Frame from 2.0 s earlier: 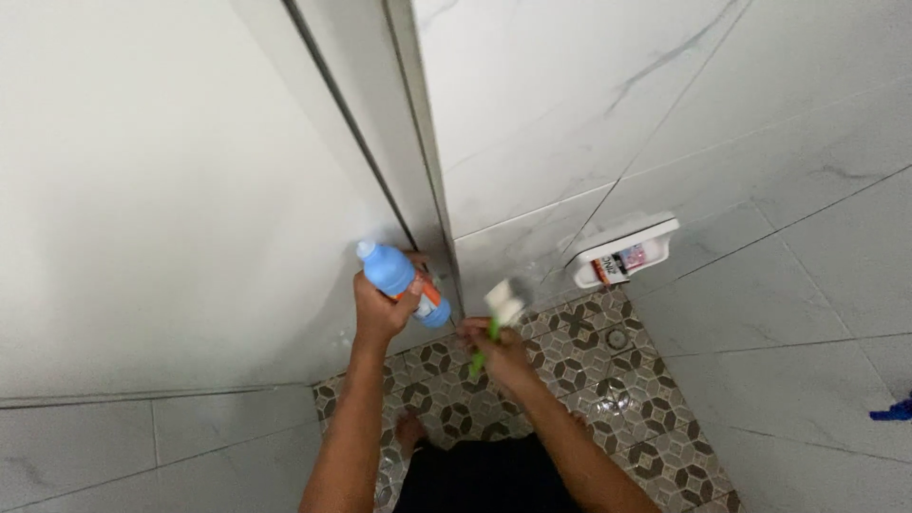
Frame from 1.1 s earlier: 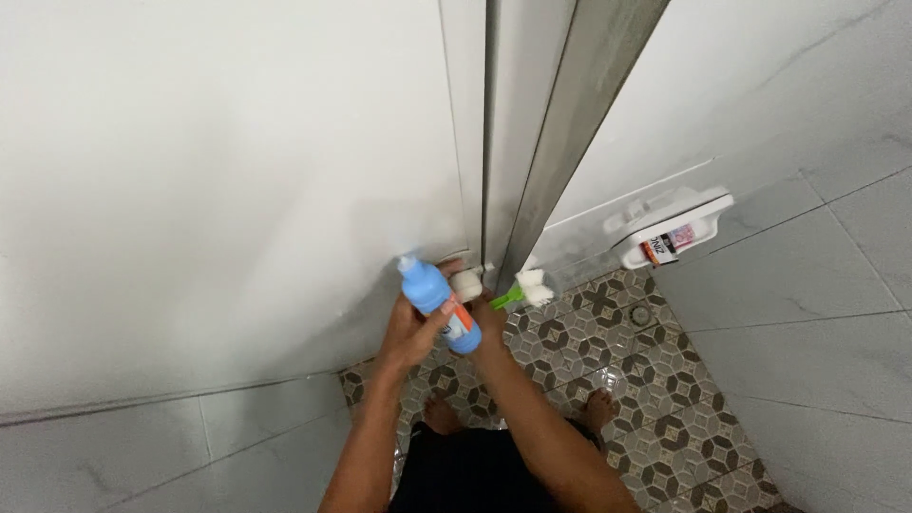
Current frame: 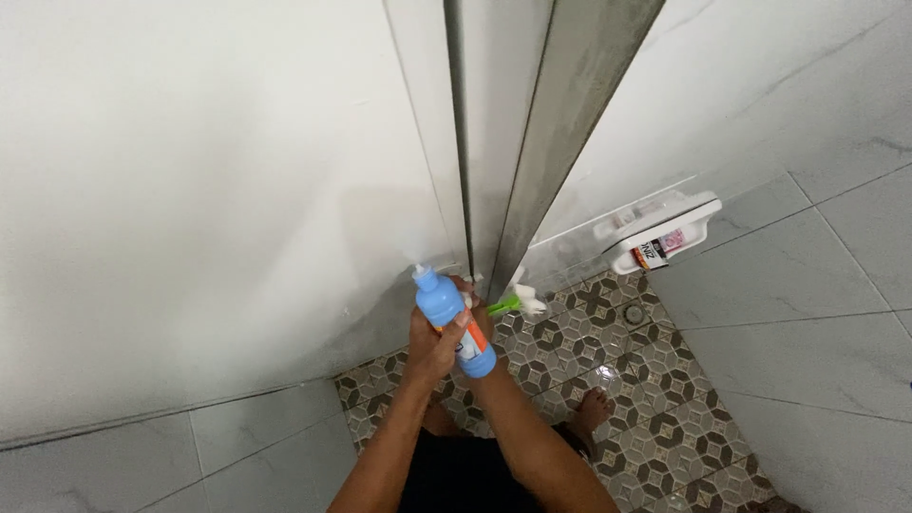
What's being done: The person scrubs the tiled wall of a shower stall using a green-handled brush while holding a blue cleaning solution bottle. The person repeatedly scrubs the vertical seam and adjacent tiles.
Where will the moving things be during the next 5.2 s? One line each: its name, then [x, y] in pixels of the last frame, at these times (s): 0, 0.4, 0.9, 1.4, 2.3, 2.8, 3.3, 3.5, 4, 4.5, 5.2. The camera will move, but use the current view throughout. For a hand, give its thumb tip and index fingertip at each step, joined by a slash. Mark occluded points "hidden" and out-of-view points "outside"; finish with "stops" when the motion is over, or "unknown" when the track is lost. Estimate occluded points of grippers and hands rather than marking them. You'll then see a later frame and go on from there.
blue cleaning solution bottle: [456, 322] [438, 330] [434, 312] [472, 294] [464, 291] [467, 290] [471, 294] [465, 291] [463, 298] [477, 294] [468, 293]
green-handled scrub brush: [504, 305] [508, 310] [569, 264] [546, 255] [512, 315] [522, 308] [536, 288] [535, 290] [509, 323] [526, 313] [528, 301]
left hand: [472, 312]/[472, 304] [453, 326]/[448, 317] [467, 305]/[430, 293] [507, 292]/[484, 278] [492, 288]/[476, 255] [491, 294]/[475, 281] [496, 299]/[481, 291] [495, 296]/[483, 291] [494, 293]/[478, 292] [500, 296]/[486, 273] [491, 295]/[472, 286]
right hand: [448, 302]/[459, 301] [483, 316]/[479, 312] [571, 291]/[572, 257] [550, 286]/[551, 253] [522, 354]/[518, 321] [534, 341]/[527, 308] [540, 321]/[538, 294] [544, 327]/[540, 298] [520, 354]/[518, 327] [535, 346]/[536, 315] [537, 338]/[537, 306]

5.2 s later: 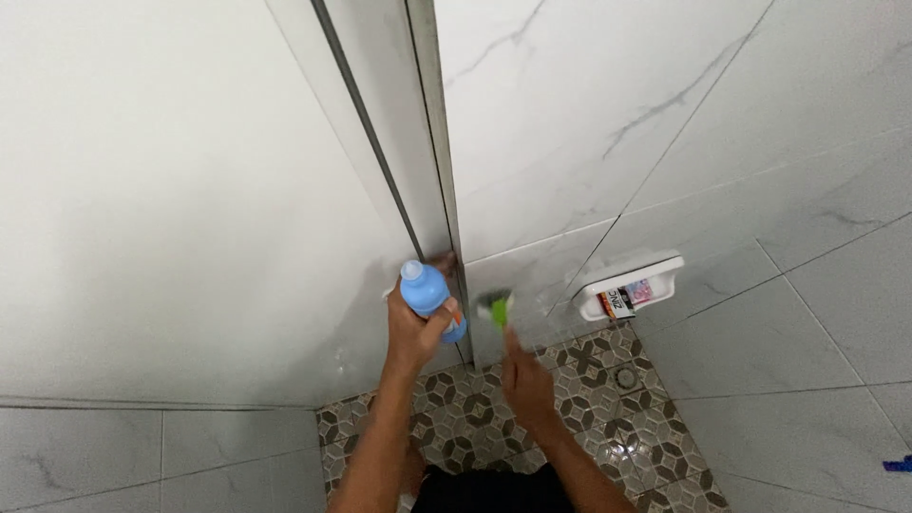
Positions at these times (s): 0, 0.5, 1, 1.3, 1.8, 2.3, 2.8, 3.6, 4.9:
blue cleaning solution bottle: [432, 299] [435, 303] [434, 302] [432, 290] [436, 286] [438, 281] [437, 277] [439, 286] [617, 324]
green-handled scrub brush: [503, 322] [487, 336] [493, 339] [520, 262] [539, 276] [535, 304] [521, 330] [578, 272] [637, 235]
left hand: [453, 302]/[437, 293] [450, 305]/[443, 302] [448, 302]/[442, 303] [460, 288]/[447, 285] [469, 278]/[439, 262] [472, 274]/[439, 263] [474, 273]/[437, 264] [472, 281]/[439, 271] [626, 301]/[615, 288]
right hand: [509, 359]/[511, 327] [497, 363]/[491, 336] [502, 373]/[497, 342] [517, 297]/[524, 260] [534, 310]/[545, 277] [531, 332]/[538, 300] [528, 367]/[525, 335] [568, 315]/[586, 280] [634, 284]/[634, 252]

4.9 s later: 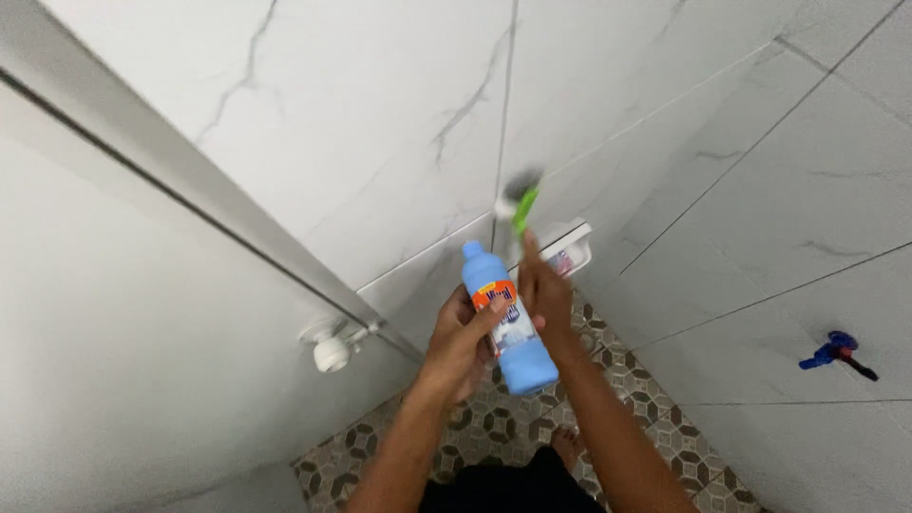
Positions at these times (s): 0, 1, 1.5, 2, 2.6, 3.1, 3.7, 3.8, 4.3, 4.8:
blue cleaning solution bottle: [506, 319] [383, 353] [376, 337] [369, 347] [343, 373] [301, 391] [301, 381] stops
green-handled scrub brush: [520, 225] [465, 249] [499, 258] [491, 283] [515, 259] [485, 264] [507, 269] [475, 277] [491, 275] [501, 274]
left hand: [503, 297]/[501, 284] [404, 358]/[370, 323] [403, 342]/[356, 315] [391, 346]/[354, 311] [365, 389]/[355, 330] [317, 411]/[319, 332] [316, 411]/[330, 340] [320, 414]/[333, 346] [328, 407]/[330, 357] [319, 402]/[324, 364]
right hand: [526, 272]/[525, 240] [473, 291]/[470, 265] [501, 299]/[498, 263] [495, 323]/[500, 292] [511, 292]/[527, 263] [484, 301]/[497, 267] [500, 293]/[511, 265] [465, 315]/[479, 277] [482, 301]/[498, 273] [495, 291]/[512, 268]

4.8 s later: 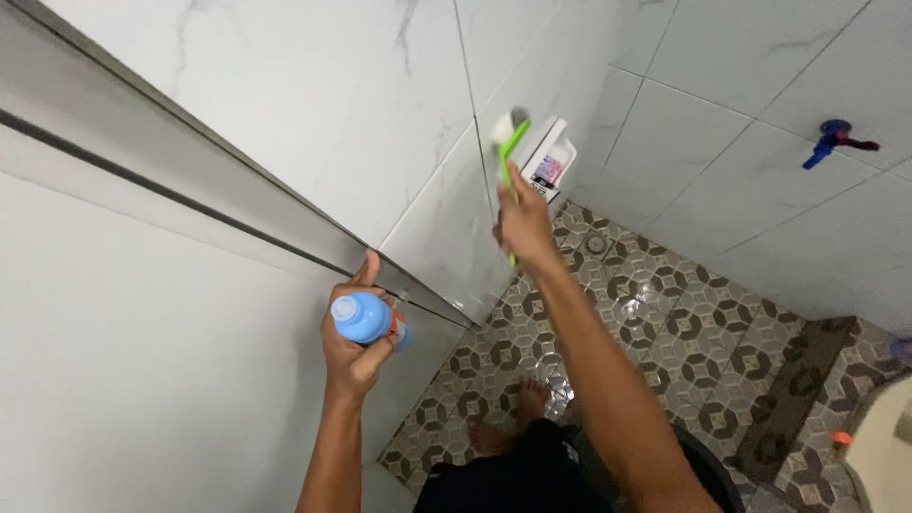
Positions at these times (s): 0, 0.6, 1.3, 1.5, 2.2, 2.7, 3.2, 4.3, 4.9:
green-handled scrub brush: [506, 168] [507, 137] [418, 264] [433, 255] [445, 229] [408, 321] [499, 177] [501, 186] [511, 203]
left hand: [391, 336]/[381, 301] [391, 335]/[378, 296] [386, 339]/[376, 301] [392, 340]/[380, 300] [383, 336]/[375, 299] [388, 342]/[380, 300] [400, 339]/[385, 293] [400, 320]/[366, 295] [410, 314]/[373, 293]
right hand: [507, 184]/[514, 160] [510, 158]/[515, 128] [434, 306]/[431, 267] [439, 285]/[442, 239] [452, 250]/[450, 211] [409, 338]/[409, 302] [501, 190]/[500, 167] [505, 201]/[503, 177] [509, 218]/[508, 198]

